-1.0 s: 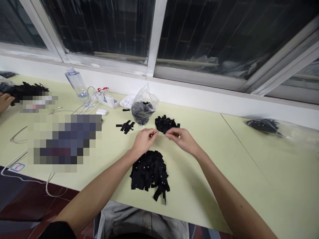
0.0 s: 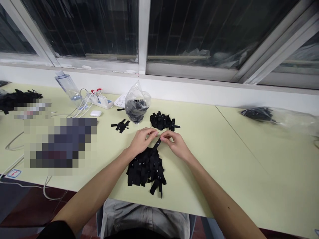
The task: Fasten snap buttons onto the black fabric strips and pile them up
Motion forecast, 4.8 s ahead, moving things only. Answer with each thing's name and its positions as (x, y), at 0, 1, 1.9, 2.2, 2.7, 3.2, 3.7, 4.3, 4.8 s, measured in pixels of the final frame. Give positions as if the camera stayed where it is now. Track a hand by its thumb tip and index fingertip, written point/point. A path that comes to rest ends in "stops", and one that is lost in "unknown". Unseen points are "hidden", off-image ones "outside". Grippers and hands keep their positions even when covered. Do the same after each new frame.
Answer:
black fabric strip: (157, 145) (160, 134) (157, 139) (160, 140) (159, 140) (160, 137) (159, 142) (161, 134) (159, 139)
left hand: (158, 133)/(159, 134) (158, 135)/(162, 134) (159, 137)/(163, 138) (159, 138)/(163, 140) (159, 138)/(162, 142) (159, 138)/(161, 141) (159, 138)/(162, 141) (160, 135)/(162, 137) (155, 139)/(161, 140)

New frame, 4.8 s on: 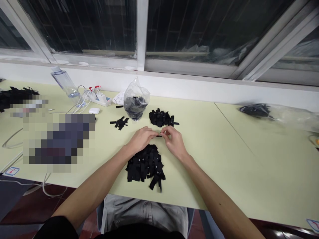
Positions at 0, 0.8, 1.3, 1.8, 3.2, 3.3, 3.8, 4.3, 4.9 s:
black fabric strip: (159, 135) (157, 136) (150, 132) (151, 132) (160, 130) (160, 130) (159, 132) (162, 131) (165, 130)
left hand: (154, 135)/(160, 137) (157, 137)/(160, 137) (156, 134)/(157, 133) (154, 132)/(155, 133) (160, 137)/(163, 125) (160, 137)/(164, 126) (161, 138)/(165, 127) (158, 129)/(159, 118) (162, 140)/(162, 140)
right hand: (164, 134)/(162, 135) (164, 135)/(162, 136) (168, 131)/(163, 127) (163, 136)/(162, 137) (163, 133)/(162, 133) (164, 132)/(162, 133) (164, 131)/(163, 131) (167, 129)/(167, 128) (168, 129)/(167, 128)

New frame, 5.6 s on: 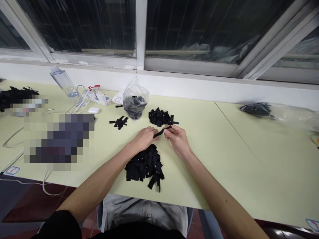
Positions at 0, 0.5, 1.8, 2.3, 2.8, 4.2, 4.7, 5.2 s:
left hand: (159, 138)/(157, 138) (152, 132)/(153, 134) (157, 133)/(160, 132) (159, 134)/(160, 133) (160, 133)/(161, 132) (152, 127)/(154, 126) stops
right hand: (165, 131)/(164, 130) (160, 133)/(160, 133) (163, 133)/(161, 132) (162, 133)/(160, 133) (162, 132)/(161, 132) (159, 132)/(158, 133) (156, 161)/(156, 157) (157, 156)/(157, 154)

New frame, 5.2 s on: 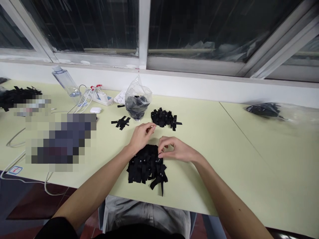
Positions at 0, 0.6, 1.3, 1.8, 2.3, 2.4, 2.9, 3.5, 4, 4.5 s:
black fabric strip: hidden (188, 166) (164, 175) (165, 173) (188, 169) (187, 164) (180, 162) (174, 145) (164, 127) (163, 128)
left hand: (155, 127)/(157, 127) (158, 128)/(161, 130) (157, 128)/(161, 129) (156, 127)/(159, 128) (158, 162)/(162, 144) (160, 181)/(168, 160) (156, 183)/(170, 176) (161, 155)/(167, 144) (166, 130)/(167, 131) (164, 131)/(164, 128)
right hand: (160, 158)/(160, 156) (197, 156)/(196, 161) (171, 173)/(166, 175) (174, 168)/(169, 169) (197, 158)/(193, 161) (196, 154)/(193, 158) (192, 152)/(187, 156) (182, 137)/(181, 141) (170, 128)/(168, 132) (169, 128)/(169, 133)

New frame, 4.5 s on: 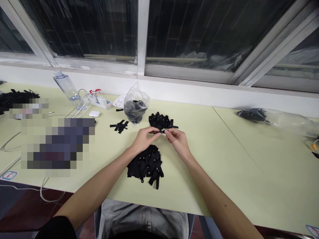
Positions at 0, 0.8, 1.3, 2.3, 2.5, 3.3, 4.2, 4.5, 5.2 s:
black fabric strip: (160, 131) (157, 131) (159, 132) (164, 139) (162, 141) (162, 141) (162, 143) (162, 143) (160, 143)
left hand: (161, 134)/(161, 132) (157, 132)/(158, 131) (158, 134)/(162, 132) (159, 136)/(162, 136) (158, 136)/(162, 136) (158, 137)/(162, 138) (159, 138)/(161, 141) stops
right hand: (166, 131)/(166, 136) (166, 132)/(166, 134) (163, 133)/(161, 133) (163, 135)/(163, 136) (162, 136)/(162, 137) (162, 137)/(162, 138) (162, 138)/(163, 139) (163, 138)/(163, 140) (163, 138)/(160, 141)

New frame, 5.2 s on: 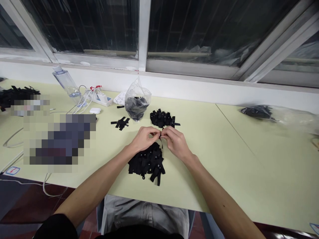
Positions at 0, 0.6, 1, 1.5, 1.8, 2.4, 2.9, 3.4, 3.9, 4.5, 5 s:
black fabric strip: (161, 140) (157, 129) (154, 132) (150, 134) (144, 133) (153, 129) (158, 129) (159, 130) (159, 131) (159, 133) (160, 133)
left hand: (159, 134)/(162, 138) (160, 128)/(162, 129) (158, 135)/(156, 136) (151, 132)/(154, 131) (147, 131)/(151, 131) (154, 127)/(152, 129) (156, 129)/(157, 129) (156, 131)/(159, 128) (158, 134)/(163, 126) (159, 136)/(167, 128) (159, 136)/(166, 128)
right hand: (165, 135)/(162, 138) (163, 133)/(158, 134) (165, 136)/(162, 138) (161, 136)/(158, 135) (161, 135)/(158, 137) (160, 135)/(158, 137) (164, 131)/(161, 132) (167, 129)/(165, 130) (163, 134)/(162, 134) (163, 132)/(162, 133) (163, 131)/(163, 130)

